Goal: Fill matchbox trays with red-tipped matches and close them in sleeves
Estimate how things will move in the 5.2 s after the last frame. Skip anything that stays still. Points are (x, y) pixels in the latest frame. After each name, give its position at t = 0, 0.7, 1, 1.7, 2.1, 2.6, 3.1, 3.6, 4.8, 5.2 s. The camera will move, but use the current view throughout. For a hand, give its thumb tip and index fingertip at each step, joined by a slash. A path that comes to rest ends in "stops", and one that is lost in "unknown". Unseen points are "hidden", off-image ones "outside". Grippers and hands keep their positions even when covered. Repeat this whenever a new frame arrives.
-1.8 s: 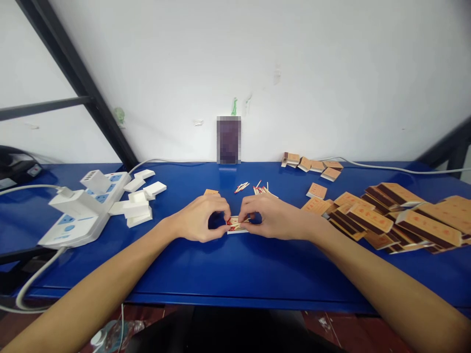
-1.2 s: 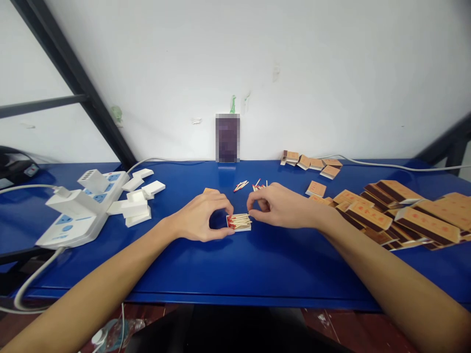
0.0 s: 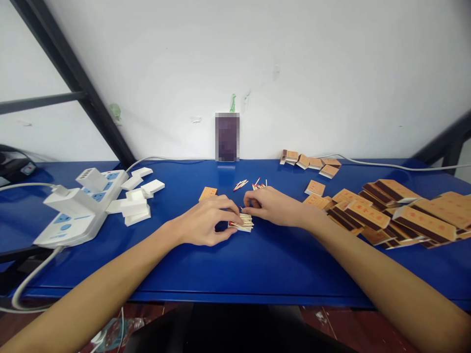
white tray filled with matches: (242, 223) (241, 222) (241, 221) (242, 219) (241, 219) (241, 220) (241, 220) (236, 219) (237, 205) (238, 207)
orange matchbox sleeve: (208, 193) (208, 193) (208, 193) (208, 193) (208, 193) (208, 193) (208, 193) hidden (215, 204) (218, 205)
left hand: (236, 230)/(243, 228) (237, 229)/(239, 212) (240, 227)/(236, 217) (243, 222)/(239, 216) (241, 228)/(242, 216) (243, 229)/(241, 217) (242, 229)/(240, 218) (228, 215)/(230, 202) (217, 212)/(222, 199) (219, 214)/(226, 201)
right hand: (245, 209)/(250, 212) (246, 214)/(250, 218) (249, 211)/(253, 216) (249, 218)/(249, 222) (251, 222)/(251, 223) (248, 218)/(250, 220) (249, 218)/(251, 220) (261, 184)/(256, 185) (243, 212)/(234, 203) (243, 215)/(235, 205)

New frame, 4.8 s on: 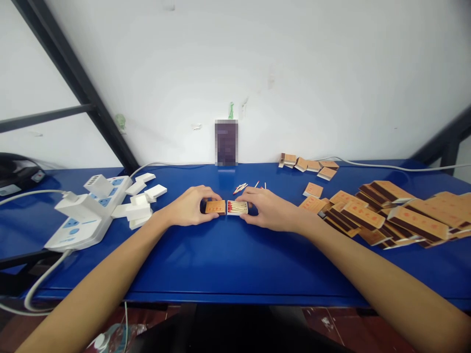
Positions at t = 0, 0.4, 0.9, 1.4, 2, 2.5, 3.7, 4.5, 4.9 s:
orange matchbox sleeve: (216, 207) (218, 209) (225, 213) (224, 212) (224, 212) (255, 181) hidden hidden hidden
orange matchbox sleeve: (327, 174) (327, 174) (327, 174) (327, 174) (327, 174) (327, 174) (324, 171) (244, 248) (244, 248)
empty white matchbox tray: (155, 192) (155, 192) (155, 192) (155, 192) (155, 192) (155, 192) hidden hidden (225, 207)
left hand: (218, 215)/(223, 203) (220, 217)/(227, 204) (227, 222)/(232, 210) (224, 221)/(231, 208) (227, 221)/(232, 209) (226, 205)/(232, 196) (191, 179)/(191, 175) (179, 190)/(183, 181) (226, 205)/(227, 199)
right hand: (243, 215)/(235, 206) (243, 218)/(235, 208) (236, 223)/(229, 206) (241, 220)/(235, 211) (237, 220)/(233, 212) (259, 196)/(249, 184) (324, 176)/(315, 168) (251, 243)/(227, 221) (244, 190)/(235, 190)

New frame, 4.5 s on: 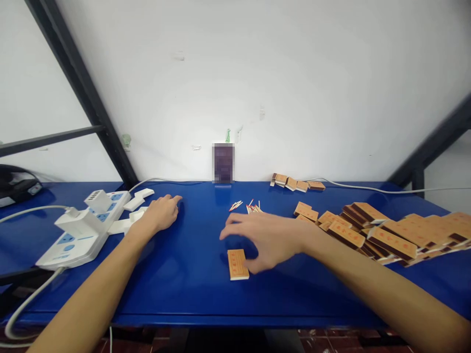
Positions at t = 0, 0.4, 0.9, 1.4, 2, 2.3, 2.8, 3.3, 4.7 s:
empty white matchbox tray: hidden (222, 225) (232, 244) stops
small bunch of red-tipped matches: (235, 205) (233, 207) (234, 214) (235, 223) (233, 224) stops
left hand: (177, 206)/(182, 197) (222, 223)/(224, 217) (230, 259)/(230, 239) (223, 228)/(230, 224) (223, 229)/(229, 223) (222, 229)/(229, 223) (222, 230)/(228, 222) (222, 231)/(228, 225) (226, 225)/(231, 223)
right hand: (246, 261)/(224, 239) (240, 208)/(231, 207) (234, 222)/(233, 223) (243, 224)/(237, 223) (242, 223)/(237, 225) (242, 223)/(238, 225) (244, 220)/(238, 222) (244, 218)/(240, 221) (239, 225)/(233, 227)

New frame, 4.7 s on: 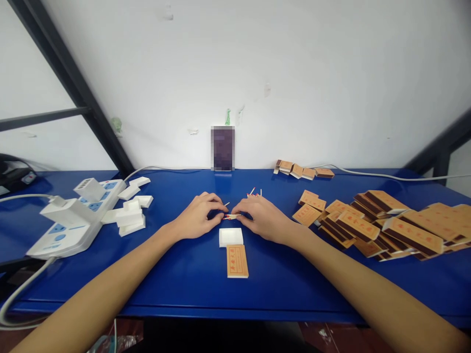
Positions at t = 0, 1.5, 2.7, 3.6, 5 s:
small bunch of red-tipped matches: hidden (256, 198) (227, 207) (230, 208) (232, 217)
left hand: (224, 215)/(229, 213) (222, 216)/(230, 214) (218, 205)/(223, 203) (224, 211)/(229, 205) (222, 217)/(233, 215)
right hand: (237, 215)/(231, 217) (261, 201)/(262, 203) (236, 208)/(228, 210) (240, 205)/(231, 206) (249, 196)/(242, 196)

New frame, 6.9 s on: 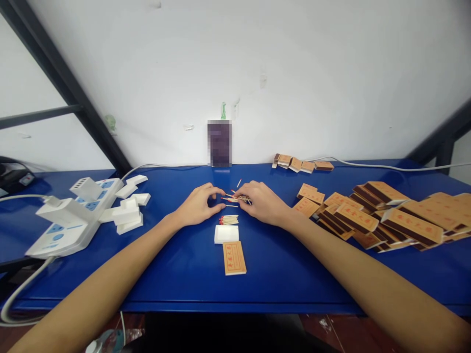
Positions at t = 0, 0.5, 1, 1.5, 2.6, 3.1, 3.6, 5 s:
left hand: (225, 205)/(227, 197) (223, 205)/(223, 199) (221, 206)/(221, 198) (220, 207)/(222, 199) (223, 208)/(227, 201) (224, 209)/(227, 201) (216, 203)/(225, 196) (226, 209)/(225, 208)
right hand: (240, 200)/(234, 199) (238, 198)/(235, 199) (240, 203)/(239, 205) (241, 204)/(238, 207) (243, 204)/(238, 205) (242, 204)/(233, 202) (242, 205)/(233, 205) (243, 203)/(244, 207)

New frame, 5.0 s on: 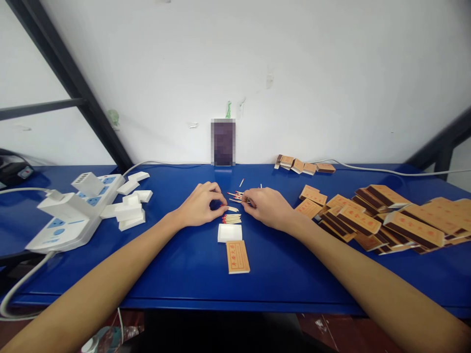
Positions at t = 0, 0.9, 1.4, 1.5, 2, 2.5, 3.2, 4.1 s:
left hand: (228, 208)/(227, 207) (227, 205)/(228, 201) (225, 201)/(227, 197) (225, 201)/(226, 196) (223, 194)/(221, 203) (222, 204)/(229, 201) (216, 196)/(224, 199) (217, 195)/(218, 193)
right hand: (246, 203)/(246, 206) (248, 201)/(246, 204) (247, 199)/(243, 198) (247, 199)/(243, 199) (247, 199)/(242, 199) (246, 200)/(240, 200) stops

